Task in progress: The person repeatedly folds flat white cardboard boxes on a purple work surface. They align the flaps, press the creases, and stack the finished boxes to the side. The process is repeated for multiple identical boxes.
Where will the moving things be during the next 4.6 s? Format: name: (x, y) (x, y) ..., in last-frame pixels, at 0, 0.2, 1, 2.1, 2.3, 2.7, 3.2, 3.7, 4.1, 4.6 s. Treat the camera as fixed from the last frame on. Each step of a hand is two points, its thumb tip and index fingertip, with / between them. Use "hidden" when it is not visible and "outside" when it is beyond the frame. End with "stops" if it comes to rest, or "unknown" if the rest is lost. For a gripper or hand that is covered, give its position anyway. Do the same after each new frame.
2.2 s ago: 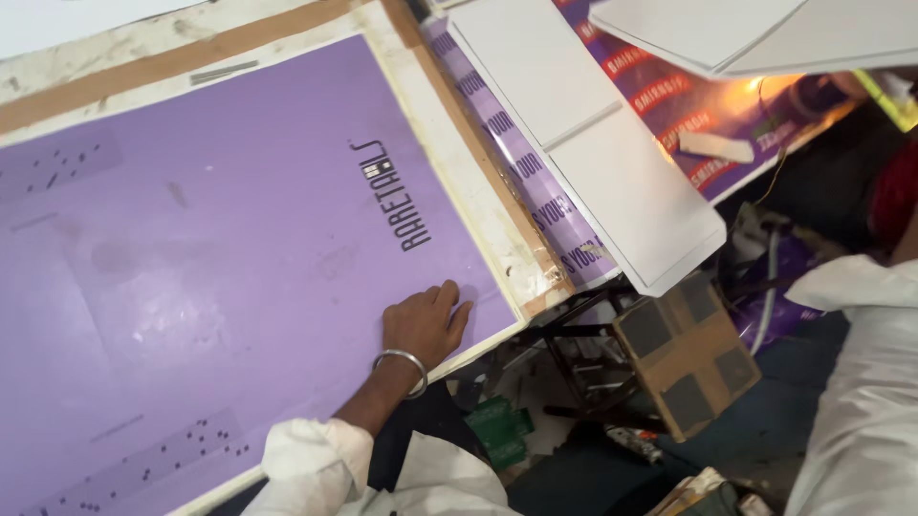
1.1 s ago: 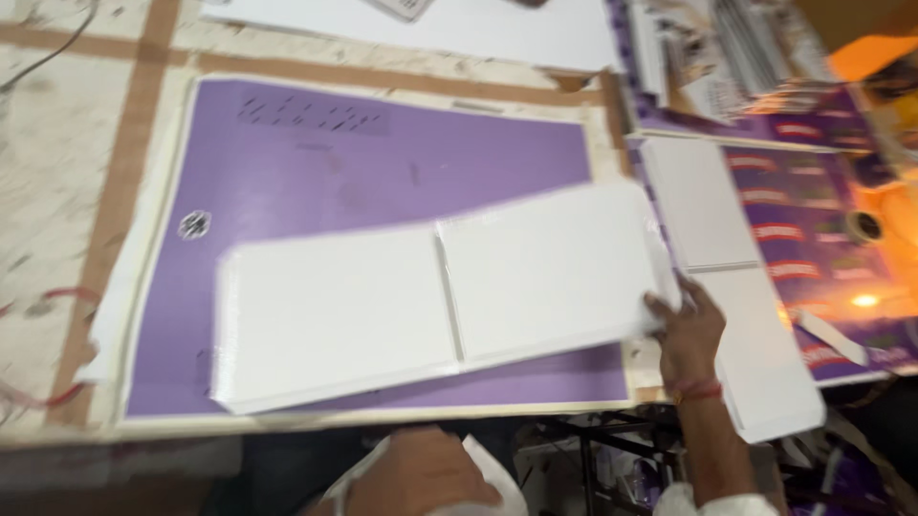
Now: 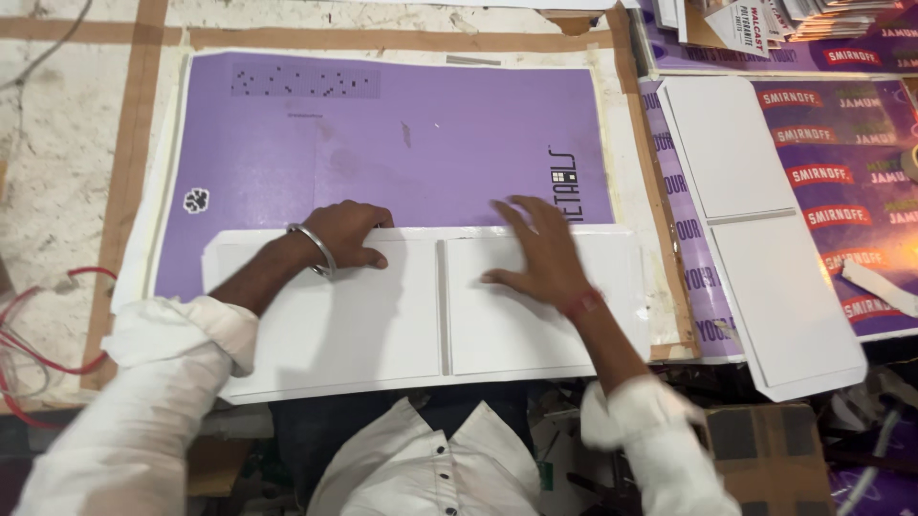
white folding cardboard cover: (445, 308) (433, 300) (428, 327) (422, 339) (423, 343) (422, 339) (419, 342) (420, 343) (405, 319) (419, 262)
left hand: (391, 271)/(392, 235) (381, 264)/(376, 229) (368, 320)/(341, 247) (417, 324)/(371, 258) (485, 335)/(443, 246) (488, 324)/(437, 242) (413, 306)/(358, 245) (373, 414)/(394, 424) (329, 369)/(278, 342) (374, 274)/(362, 232)
right hand: (479, 279)/(491, 201) (451, 271)/(453, 218) (463, 276)/(459, 260) (449, 285)/(450, 257) (445, 284)/(462, 220) (536, 284)/(575, 224) (539, 287)/(574, 241) (422, 315)/(421, 259) (420, 279)/(424, 238) (450, 307)/(459, 295)

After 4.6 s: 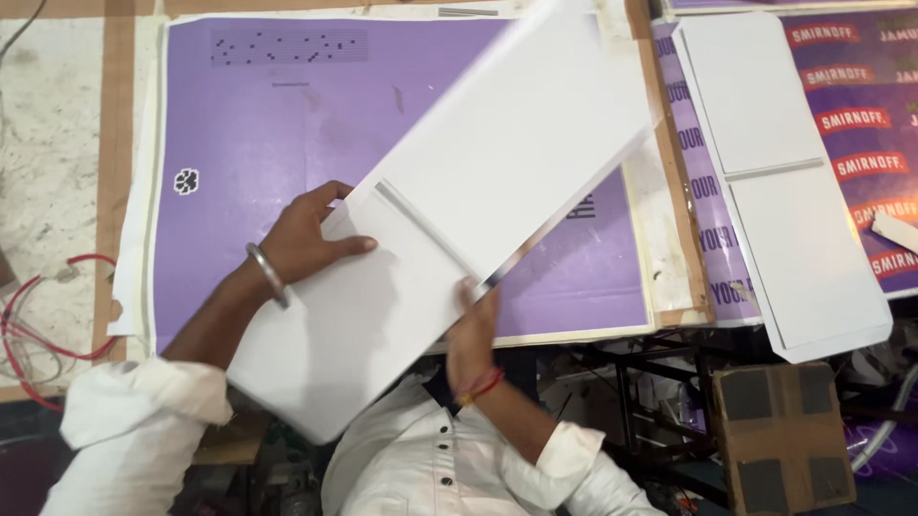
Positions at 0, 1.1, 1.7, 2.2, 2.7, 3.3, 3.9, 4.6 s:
white folding cardboard cover: (427, 234) (419, 311) (421, 312) (418, 321) stops
left hand: (381, 249)/(366, 204) (415, 307)/(376, 256) (378, 319)/(351, 254) (277, 336)/(238, 287) (226, 336)/(188, 312) (250, 344)/(238, 304) (324, 329)/(287, 272) (398, 315)/(388, 263)
right hand: (462, 278)/(471, 265) (442, 274)/(435, 255) (420, 273)/(409, 238) (425, 273)/(418, 251) (424, 269)/(417, 248) (426, 267)/(421, 251) stops

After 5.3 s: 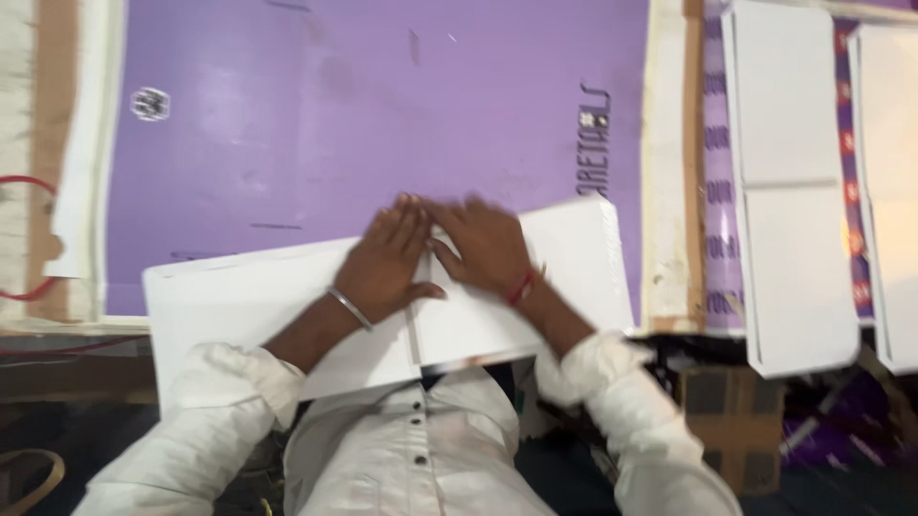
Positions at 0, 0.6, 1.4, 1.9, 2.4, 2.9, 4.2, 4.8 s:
white folding cardboard cover: (412, 304) (416, 303) (407, 309) (465, 228) (433, 355) (427, 399) (428, 410) (428, 406)
left hand: (452, 295)/(428, 210) (446, 293)/(424, 211) (410, 323)/(352, 247) (482, 329)/(491, 319) (366, 434)/(373, 416) (349, 244)/(324, 202) (357, 254)/(334, 204) (363, 221)/(357, 191)
right hand: (440, 244)/(435, 200) (529, 260)/(557, 196) (539, 250)/(553, 203) (603, 308)/(607, 289) (501, 282)/(500, 258) (463, 224)/(478, 203) (472, 233)/(481, 195) (471, 235)/(459, 174)

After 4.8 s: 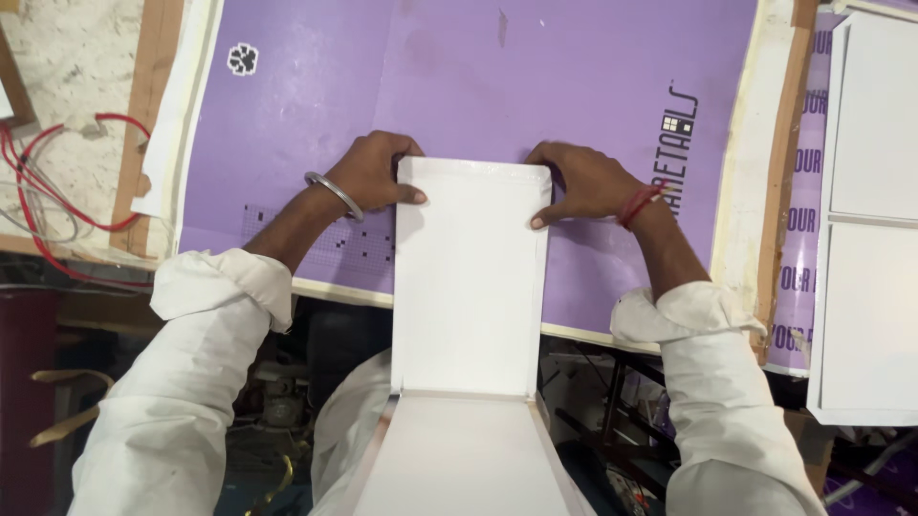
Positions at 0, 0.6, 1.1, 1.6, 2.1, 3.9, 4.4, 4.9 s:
white folding cardboard cover: (465, 393) (468, 338) (458, 313) (461, 302) hidden hidden hidden hidden
white folding cardboard cover: (872, 219) (872, 219) (872, 219) (872, 219) (872, 219) hidden (529, 190) (471, 213)
left hand: (427, 200)/(424, 169) (437, 282)/(409, 224) (429, 252)/(400, 195) (414, 328)/(392, 275) (556, 216)/(559, 168) (507, 289)/(511, 282) (484, 307)/(479, 293) (459, 188)/(464, 142)
right hand: (532, 229)/(528, 166) (527, 253)/(527, 217) (522, 275)/(528, 240) (552, 278)/(547, 250) (647, 334)/(642, 326) unknown

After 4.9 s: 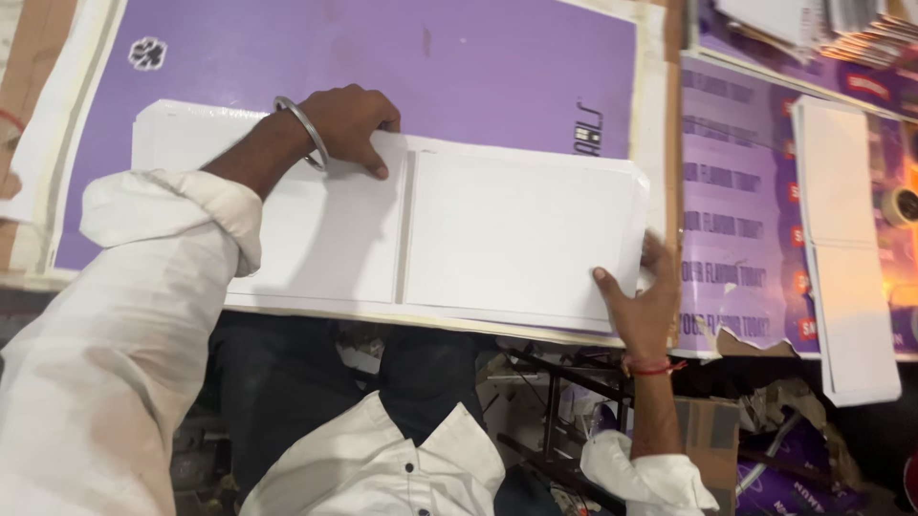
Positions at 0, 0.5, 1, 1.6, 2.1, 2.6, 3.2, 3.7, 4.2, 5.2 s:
white folding cardboard cover: (406, 226) (403, 235) (393, 246) (396, 240) (409, 244) (406, 252) (389, 256) (395, 252) (403, 247) (460, 167)
left hand: (395, 189)/(399, 146) (381, 182)/(378, 143) (381, 223)/(368, 156) (280, 208)/(211, 113) (334, 266)/(316, 185) (431, 231)/(422, 193) (446, 248)/(445, 186) (456, 246)/(453, 180) (308, 274)/(282, 259) (383, 204)/(372, 154)
right hand: (598, 263)/(647, 232) (439, 213)/(444, 148) (431, 223)/(440, 176) (430, 223)/(441, 173) (430, 224)/(443, 174) (426, 223)/(452, 181) (423, 203)/(455, 128) (523, 193)/(550, 145) (487, 215)/(509, 165) (451, 289)/(456, 275)

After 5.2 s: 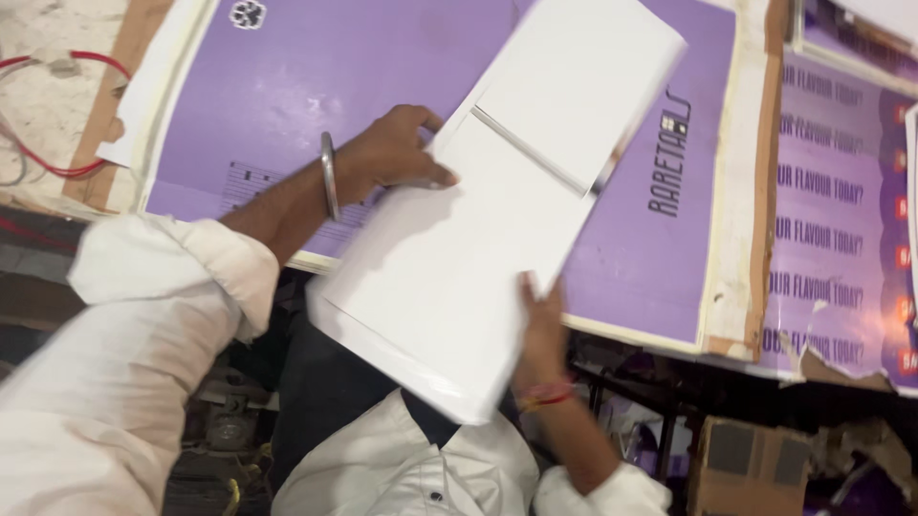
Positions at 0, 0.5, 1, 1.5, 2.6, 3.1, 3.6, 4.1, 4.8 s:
white folding cardboard cover: (531, 152) (477, 238) (471, 244) (481, 256) (516, 258) stops
left hand: (458, 178)/(449, 127) (402, 192)/(411, 153) (402, 193)/(408, 165) (389, 234)/(361, 152) (280, 302)/(281, 261) (281, 288)/(284, 260) (284, 292)/(282, 261) (277, 285)/(263, 263) (291, 301)/(274, 271)
right hand: (514, 275)/(518, 263) (463, 231)/(497, 128) (509, 222)/(520, 180) (514, 209)/(516, 179) (549, 193)/(540, 172) (557, 190)/(547, 169) (556, 189)/(547, 170) (558, 189)/(549, 171) (555, 193)/(548, 177)

